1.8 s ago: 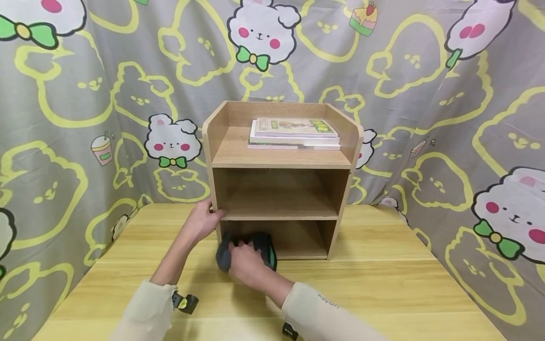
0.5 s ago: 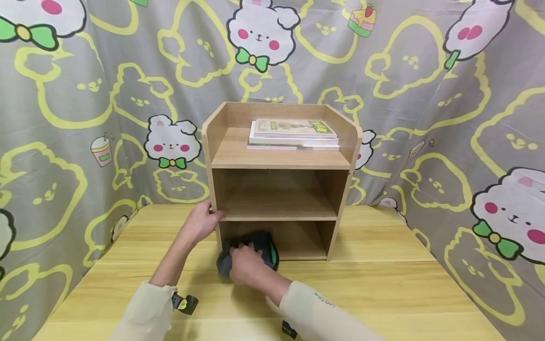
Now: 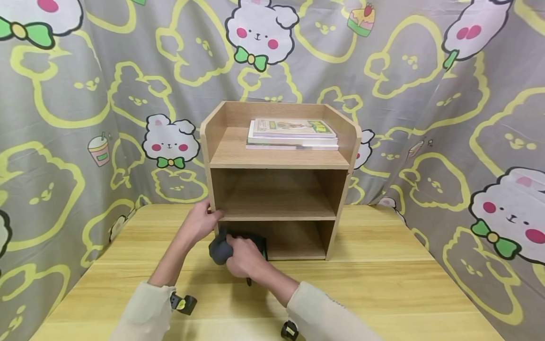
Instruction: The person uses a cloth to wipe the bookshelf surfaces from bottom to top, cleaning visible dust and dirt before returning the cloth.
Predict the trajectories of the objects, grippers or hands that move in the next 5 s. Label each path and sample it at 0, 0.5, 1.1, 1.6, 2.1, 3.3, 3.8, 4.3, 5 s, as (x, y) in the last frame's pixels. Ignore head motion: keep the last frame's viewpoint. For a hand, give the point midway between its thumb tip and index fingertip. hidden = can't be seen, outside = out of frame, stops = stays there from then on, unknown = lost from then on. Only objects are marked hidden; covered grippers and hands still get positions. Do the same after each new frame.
dark blue-gray cloth: (235, 245) (228, 240) (228, 239) (246, 251) (266, 250) (287, 247) (286, 247) (282, 243) (272, 212)
left hand: (221, 205) (221, 204) (221, 205) (222, 206) (222, 206) (222, 220) (221, 225) stops
right hand: (229, 249) (227, 243) (228, 246) (228, 268) (254, 263) (276, 262) (275, 262) (276, 255) (282, 214)

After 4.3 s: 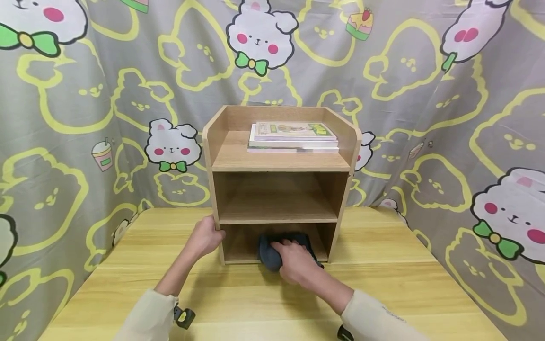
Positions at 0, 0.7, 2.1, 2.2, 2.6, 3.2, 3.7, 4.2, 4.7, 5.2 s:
dark blue-gray cloth: (284, 245) (273, 214) (305, 212) (303, 213) (283, 213) (273, 214) (287, 214) (309, 214) (306, 217) (286, 215)
right hand: (278, 258) (283, 217) (303, 223) (298, 223) (274, 224) (259, 226) (277, 228) (297, 226) (288, 226) (266, 228)

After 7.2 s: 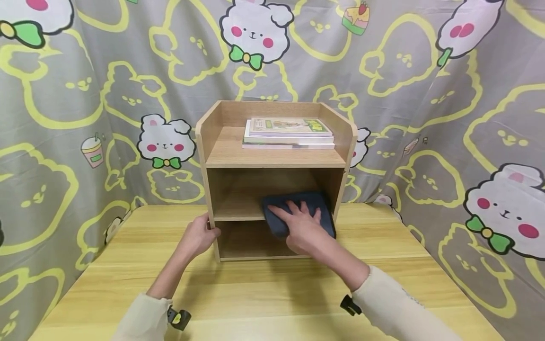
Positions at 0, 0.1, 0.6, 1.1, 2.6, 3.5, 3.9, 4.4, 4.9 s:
dark blue-gray cloth: (298, 210) (303, 209) (293, 211) (254, 211) (232, 201) (228, 185) (240, 200) (243, 206) (238, 200)
right hand: (283, 223) (288, 223) (276, 221) (235, 225) (220, 205) (219, 190) (221, 208) (222, 221) (221, 204)

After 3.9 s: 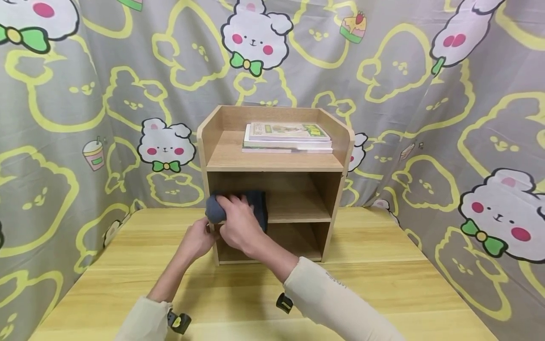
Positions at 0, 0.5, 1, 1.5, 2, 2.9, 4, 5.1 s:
dark blue-gray cloth: (239, 204) (242, 209) (238, 204) (227, 187) (231, 188) (264, 210) (276, 206) (275, 209)
right hand: (221, 211) (222, 224) (221, 207) (218, 192) (219, 195) (247, 224) (255, 213) (262, 228)

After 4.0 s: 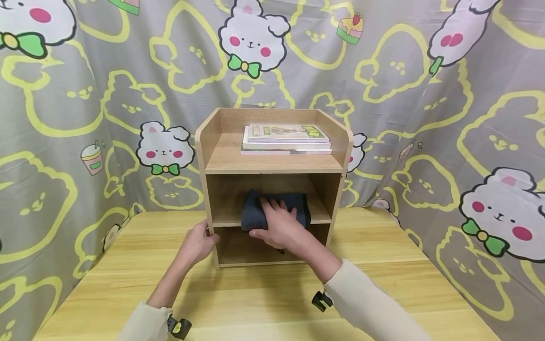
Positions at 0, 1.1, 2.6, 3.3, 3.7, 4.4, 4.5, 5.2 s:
left hand: (216, 231) (217, 232) (216, 231) (217, 231) (217, 234) (236, 223) (249, 216) (289, 223)
right hand: (255, 216) (261, 230) (349, 200) (324, 218) (325, 219) (324, 223) stops

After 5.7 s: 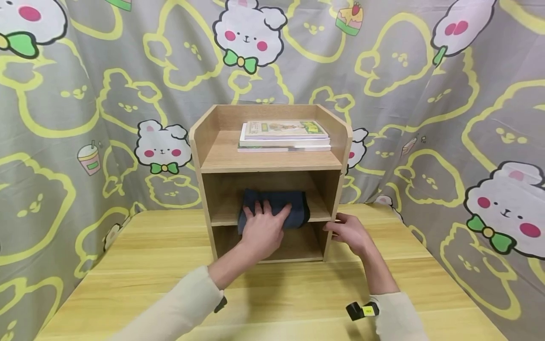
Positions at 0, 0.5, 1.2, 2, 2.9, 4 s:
dark blue-gray cloth: (274, 207) (298, 206) (332, 189) (337, 185) (313, 201) (335, 186)
left hand: (288, 219) (313, 219) (328, 188) (336, 186) (325, 212) (338, 187)

